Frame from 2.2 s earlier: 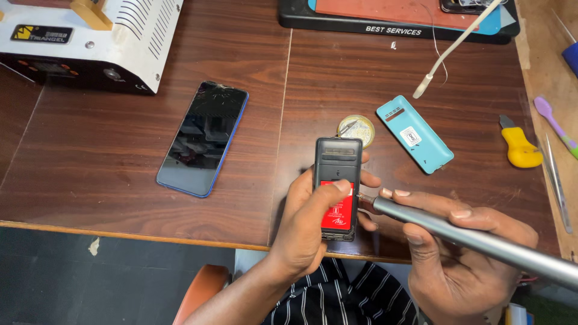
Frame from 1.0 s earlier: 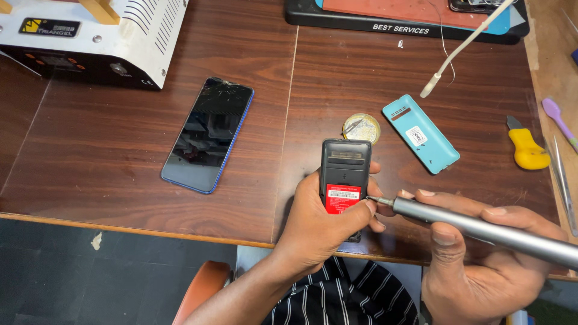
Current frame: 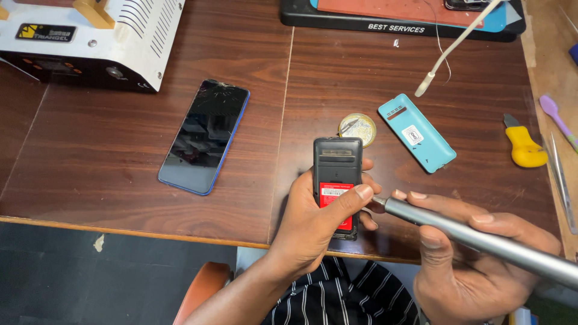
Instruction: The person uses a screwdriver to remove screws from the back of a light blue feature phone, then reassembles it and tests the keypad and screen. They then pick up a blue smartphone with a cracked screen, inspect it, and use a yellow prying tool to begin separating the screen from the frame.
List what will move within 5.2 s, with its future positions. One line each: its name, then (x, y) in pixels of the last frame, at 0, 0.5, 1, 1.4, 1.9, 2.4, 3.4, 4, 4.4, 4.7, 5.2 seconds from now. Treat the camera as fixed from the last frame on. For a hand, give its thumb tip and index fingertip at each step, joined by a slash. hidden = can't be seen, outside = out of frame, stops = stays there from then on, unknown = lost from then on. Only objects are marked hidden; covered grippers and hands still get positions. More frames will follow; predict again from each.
silver electric screwdriver: (483, 241) (488, 240) (489, 243) (488, 244) (488, 247) (489, 247) (459, 264) (426, 264) stops
left hand: (365, 189)/(366, 167) (365, 188)/(366, 165) (367, 187)/(368, 168) (370, 191)/(369, 169) (372, 193)/(371, 169) (374, 193)/(372, 169) (335, 165)/(368, 161) (321, 163)/(368, 161) (315, 163)/(367, 162) stops
right hand: (426, 221)/(481, 224) (432, 216)/(490, 218) (431, 217)/(491, 224) (436, 220)/(492, 227) (436, 223)/(495, 231) (438, 223)/(496, 231) (405, 233)/(462, 229) (389, 237)/(424, 226) (390, 231)/(428, 219) (388, 232)/(426, 220) (382, 227)/(423, 223)

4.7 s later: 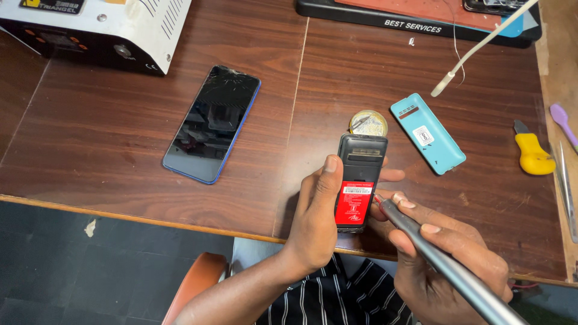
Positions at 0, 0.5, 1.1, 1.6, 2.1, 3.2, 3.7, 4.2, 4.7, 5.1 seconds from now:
silver electric screwdriver: (441, 261) (436, 262) (540, 205) (539, 177) (536, 179) (506, 207) (507, 210) (509, 216) (425, 273) (414, 265)
left hand: (325, 155)/(381, 160) (328, 158)/(382, 158) (332, 155)/(375, 156) (315, 152)/(377, 147) (320, 152)/(377, 147) (388, 187)/(386, 161) (389, 191)/(386, 162) (351, 157)/(384, 158) (310, 155)/(381, 152) (308, 158)/(387, 178)
right hand: (399, 231)/(439, 222) (393, 226)/(436, 224) (493, 183)/(532, 184) (486, 164)/(516, 158) (501, 165)/(531, 167) (470, 201)/(500, 200) (467, 206)/(503, 206) (474, 213)/(508, 215) (378, 249)/(422, 236) (369, 239)/(409, 228)

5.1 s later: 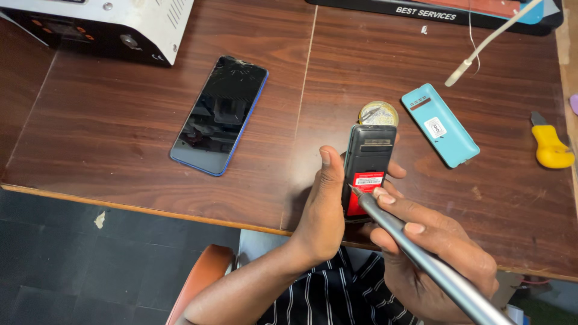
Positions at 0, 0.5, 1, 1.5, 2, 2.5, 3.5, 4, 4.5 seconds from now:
light blue feature phone with black inner back: (368, 172) (367, 171) (368, 170) (369, 171) (389, 195) (351, 172) (358, 166) stops
silver electric screwdriver: (426, 259) (427, 255) (426, 256) (425, 257) (536, 237) (563, 172) (520, 183) (521, 196) (522, 203)
left hand: (317, 149)/(397, 171) (320, 154)/(393, 173) (318, 155)/(392, 173) (321, 158)/(393, 173) (379, 194)/(408, 152) (318, 141)/(372, 125) (389, 169)/(395, 144) stops
right hand: (379, 232)/(421, 221) (378, 226)/(422, 215) (378, 226)/(420, 218) (383, 233)/(421, 223) (520, 213)/(491, 192) (491, 157)/(518, 152) (484, 178)/(488, 171) (480, 188)/(492, 179) (478, 193)/(501, 186)

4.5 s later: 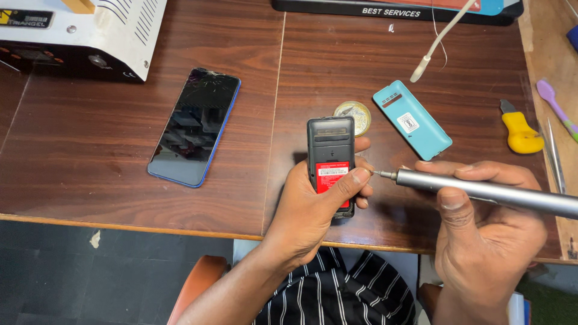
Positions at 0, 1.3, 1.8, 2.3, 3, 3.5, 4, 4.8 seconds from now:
light blue feature phone with black inner back: (331, 167) (328, 162) (327, 161) (325, 160) (324, 159) (321, 159) (308, 157) (328, 164)
silver electric screwdriver: (486, 191) (434, 276) (389, 273) (383, 271) (382, 268) (386, 270) (514, 149) (498, 166)
left hand: (361, 172)/(365, 144) (281, 141)/(350, 133) (278, 143)/(348, 132) (275, 143)/(348, 130) (272, 142)/(347, 129) (278, 143)/(342, 131) (276, 136)/(328, 117) (357, 169)/(361, 137)
right hand: (444, 185)/(466, 176) (362, 248)/(386, 226) (335, 247)/(365, 231) (332, 245)/(359, 231) (331, 242)/(357, 227) (333, 247)/(355, 230) (457, 140)/(479, 126) (481, 162)/(476, 159)

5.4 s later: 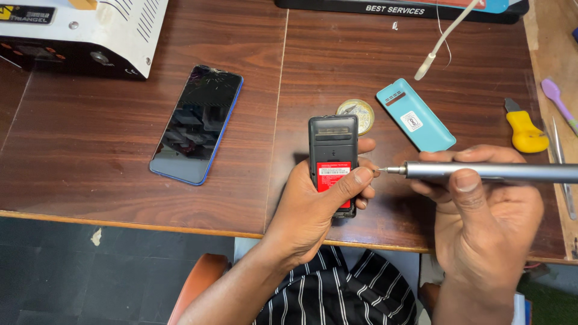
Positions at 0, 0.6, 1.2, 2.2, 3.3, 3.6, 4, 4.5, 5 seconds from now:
light blue feature phone with black inner back: (334, 166) (334, 165) (311, 154) (313, 152) (311, 151) (311, 150) (311, 151) (315, 155) (318, 157)
silver electric screwdriver: (490, 172) (494, 191) (488, 242) (442, 253) (423, 249) (423, 248) (424, 252) (489, 127) (459, 132)
left hand: (364, 170)/(370, 146) (367, 172)/(370, 146) (341, 159)/(336, 119) (344, 158)/(339, 119) (343, 159)/(337, 118) (343, 158)/(339, 118) (343, 158)/(338, 118) (300, 140)/(338, 124) (281, 137)/(330, 124)
right hand: (463, 171)/(460, 162) (451, 185)/(469, 178) (438, 214)/(475, 209) (368, 217)/(397, 204) (357, 214)/(383, 203) (356, 214)/(380, 203) (354, 214)/(379, 201) (478, 155)/(508, 136) (422, 155)/(442, 141)

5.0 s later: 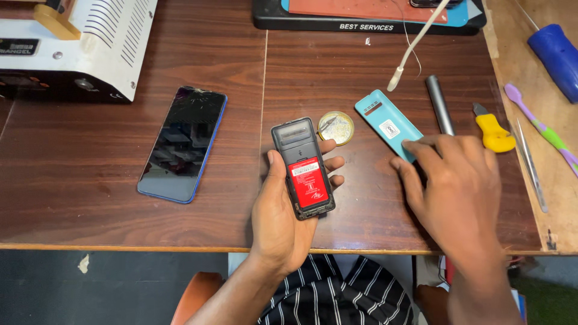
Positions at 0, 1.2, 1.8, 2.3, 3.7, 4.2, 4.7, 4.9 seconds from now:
light blue feature phone with black inner back: (303, 168) (316, 174) (364, 204) (391, 220) (382, 216) (387, 196) (387, 166) (391, 169)
light blue phone back cover: (391, 125) (318, 172) (369, 206) (392, 226) (382, 206) (386, 182) hidden hidden
left hand: (266, 152)/(313, 136) (318, 165)/(337, 145) (380, 225)/(388, 211) (382, 243)/(375, 211) (360, 240)/(356, 217) (347, 197)/(363, 182) (370, 196)/(365, 171) (375, 196)/(372, 168)
right hand: (402, 161)/(418, 147) (343, 206)/(350, 189) (402, 186)/(375, 178) (442, 237)/(424, 214) (411, 227)/(409, 213) (419, 197)/(426, 182) (397, 192)/(389, 158) (397, 189)/(388, 160)

